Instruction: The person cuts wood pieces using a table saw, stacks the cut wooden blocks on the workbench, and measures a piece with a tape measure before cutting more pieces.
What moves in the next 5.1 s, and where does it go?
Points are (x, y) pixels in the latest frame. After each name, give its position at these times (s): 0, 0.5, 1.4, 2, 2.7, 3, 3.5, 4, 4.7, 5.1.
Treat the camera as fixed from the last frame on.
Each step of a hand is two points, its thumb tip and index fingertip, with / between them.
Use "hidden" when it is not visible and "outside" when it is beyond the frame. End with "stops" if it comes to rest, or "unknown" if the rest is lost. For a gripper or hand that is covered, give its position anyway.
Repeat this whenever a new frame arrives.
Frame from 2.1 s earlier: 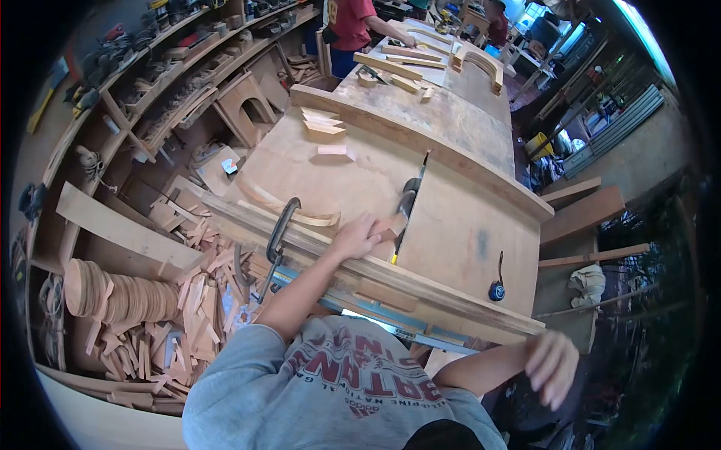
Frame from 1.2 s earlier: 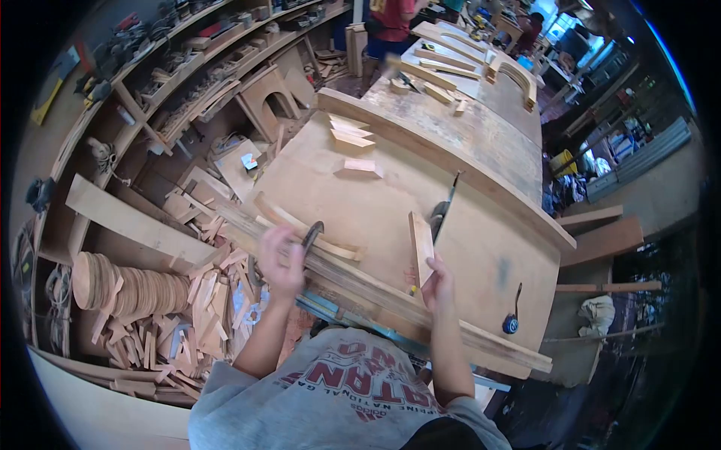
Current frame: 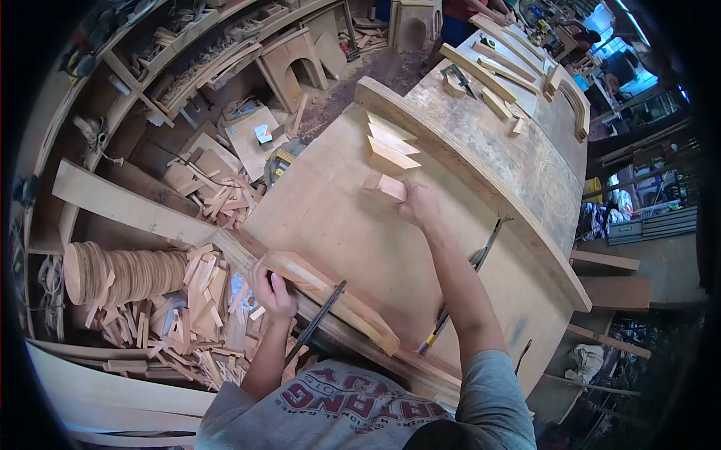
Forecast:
pinkish angle-cut wood block: (386, 196) (375, 197) (366, 163) (357, 155) stops
pinkish angle-cut wood block: (391, 186) (385, 182) (370, 151) (363, 144) (370, 148) stops
left hand: (276, 273)/(273, 260) (276, 274)/(273, 260) (275, 275)/(274, 262) (274, 274)/(273, 260) (247, 373)/(245, 370) (207, 364)/(209, 363) (187, 307)/(191, 310) (175, 237)/(177, 239) (393, 73)/(400, 73) (444, 86)/(451, 80)
right hand: (399, 204)/(402, 188) (387, 218)/(394, 193) (373, 181)/(387, 152) (361, 174)/(377, 146) (367, 263)/(376, 220) (275, 316)/(299, 285) (270, 306)/(293, 283) (280, 296)/(299, 280) (428, 201)/(443, 205) (435, 189)/(455, 199)

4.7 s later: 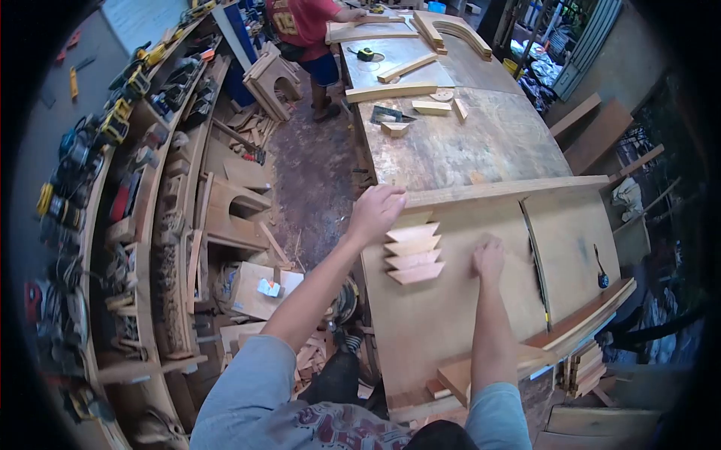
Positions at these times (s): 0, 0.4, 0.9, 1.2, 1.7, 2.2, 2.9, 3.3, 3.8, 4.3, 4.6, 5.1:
yellowish angle-cut wood block: (431, 108) (431, 108) (431, 108) (431, 108) (431, 108) (431, 108) (431, 108) (434, 111) (456, 221) (419, 290) (423, 291) (421, 298)
small wood offcut: (394, 129) (397, 129) (442, 123) (472, 124) (446, 126) (482, 175) hidden hidden hidden hidden hidden hidden
small wood offcut: (460, 109) (460, 109) (460, 109) (461, 106) (459, 119) (502, 167) hidden hidden hidden hidden hidden hidden
left hand: (401, 200)/(399, 191) (396, 140)/(394, 128) (450, 130)/(444, 118) (477, 130)/(473, 118) (453, 110)/(454, 115) (480, 139)/(500, 154) (491, 145)/(494, 146) (432, 114)/(423, 109) (436, 222)/(440, 213) (384, 309)/(390, 299) (412, 303)/(416, 276) (407, 317)/(402, 304)
right hand: (477, 249)/(486, 239) (475, 236)/(492, 228) (476, 236)/(492, 228) (474, 237)/(491, 229) (475, 235)/(491, 227) (477, 236)/(494, 227) (477, 235)/(493, 227) (474, 235)/(489, 226) (491, 246)/(491, 242) (413, 295)/(433, 302) (407, 336)/(423, 322) outside

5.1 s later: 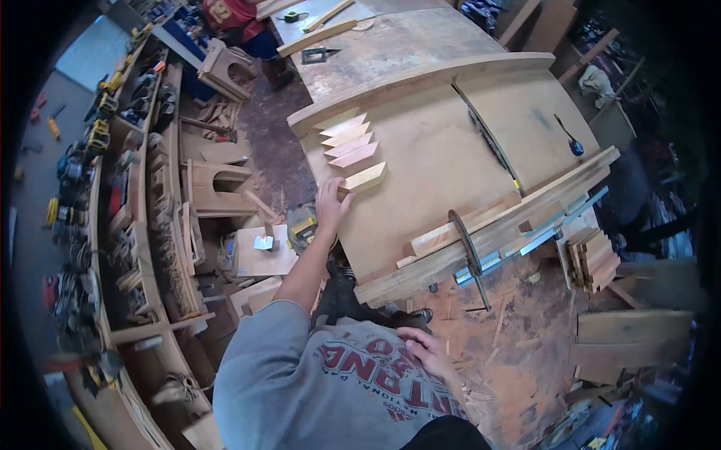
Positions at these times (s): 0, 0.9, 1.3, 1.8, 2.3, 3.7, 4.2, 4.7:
yellowish angle-cut wood block: (364, 178) (363, 165) stops
short wooden plank: hidden hidden hidden hidden (602, 273) (602, 273) (621, 255) (562, 161)
left hand: (352, 194)/(342, 181) (345, 182)/(327, 168) (386, 250)/(375, 236) (391, 257)/(374, 261) (373, 253)/(359, 249) (531, 274)/(524, 278) (583, 234)/(579, 237) (585, 200)/(571, 182)
right hand: (405, 346)/(398, 333) (452, 387)/(451, 383) (487, 396)/(485, 389) (460, 388)/(454, 387) (509, 367)/(502, 368) (591, 279)/(591, 288) (618, 267)/(614, 266) (594, 227)/(589, 216)

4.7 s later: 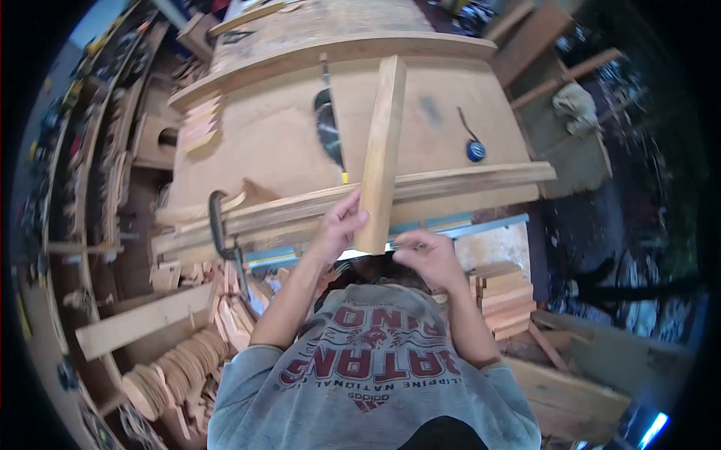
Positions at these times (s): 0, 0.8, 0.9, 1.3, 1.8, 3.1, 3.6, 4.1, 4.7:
short wooden plank: (381, 155) (359, 154) (363, 165) (368, 183) (375, 189) (371, 187) (371, 181) (386, 185) (386, 184)
left hand: (366, 211)/(370, 183) (331, 163)/(336, 138) (334, 170)/(338, 144) (313, 181)/(313, 186) (322, 179)/(322, 184) (319, 182)/(318, 183) (312, 176)/(312, 176) (295, 253)/(299, 247) (292, 274)/(293, 271)
right hand: (395, 257)/(397, 240) (401, 157)/(386, 136) (401, 163)/(388, 146) (408, 170)/(395, 156) (415, 171)/(411, 162) (409, 167)/(407, 162) (404, 167)/(397, 150) (415, 199)/(392, 170) (417, 201)/(387, 174)

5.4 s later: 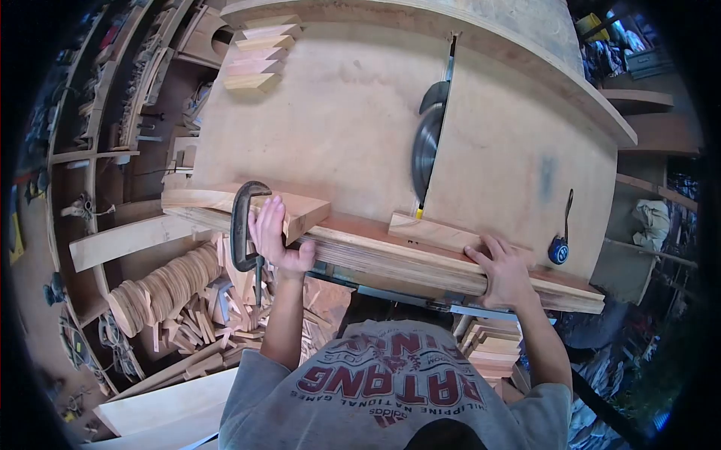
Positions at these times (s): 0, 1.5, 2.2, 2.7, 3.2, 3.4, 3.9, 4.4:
short wooden plank: (456, 240) (480, 154) (484, 155) (459, 242) (462, 246) (461, 245) (458, 241) (486, 270)
plywood crosscut sled: (411, 146) (427, 70) (428, 65) (416, 144) (421, 147) stops
left hand: (313, 241)/(279, 202) (340, 110)/(316, 80) (344, 101)/(322, 97) (316, 213)/(298, 204) (321, 261)/(335, 254) (322, 256)/(335, 250) (325, 298)/(330, 296) (350, 322)/(350, 313)
right hand: (483, 296)/(471, 249) (514, 209)/(496, 164) (513, 213)/(500, 171) (481, 296)/(472, 254) (478, 301)/(471, 255) (477, 300)/(471, 254) (488, 258)/(491, 244) (515, 302)/(521, 273)

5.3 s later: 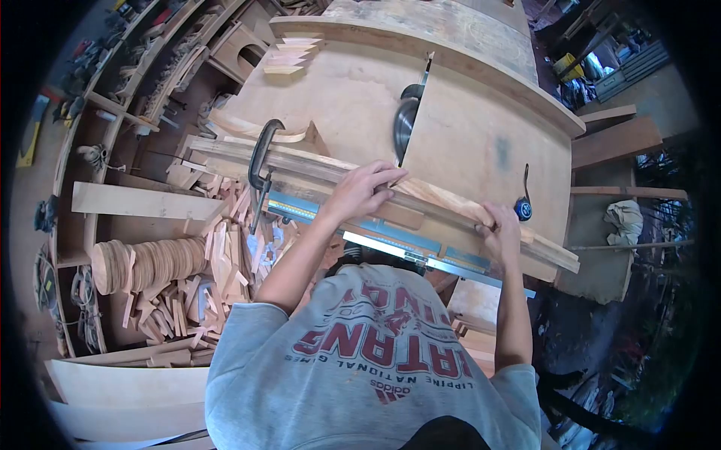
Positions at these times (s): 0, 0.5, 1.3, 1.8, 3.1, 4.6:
blue tape measure: (523, 209) (523, 209) (515, 218) (506, 227) (504, 252) (502, 256)
left hand: (390, 192)/(403, 172) (320, 259)/(325, 245) (448, 220)/(453, 186) (459, 226)/(468, 221) (448, 251)/(467, 216) (445, 252)/(467, 217)
right hand: (480, 228)/(485, 204) (483, 229)/(484, 206) (514, 189)/(515, 175) (503, 244)/(496, 212) (498, 256)/(495, 241) (495, 259)/(496, 245)

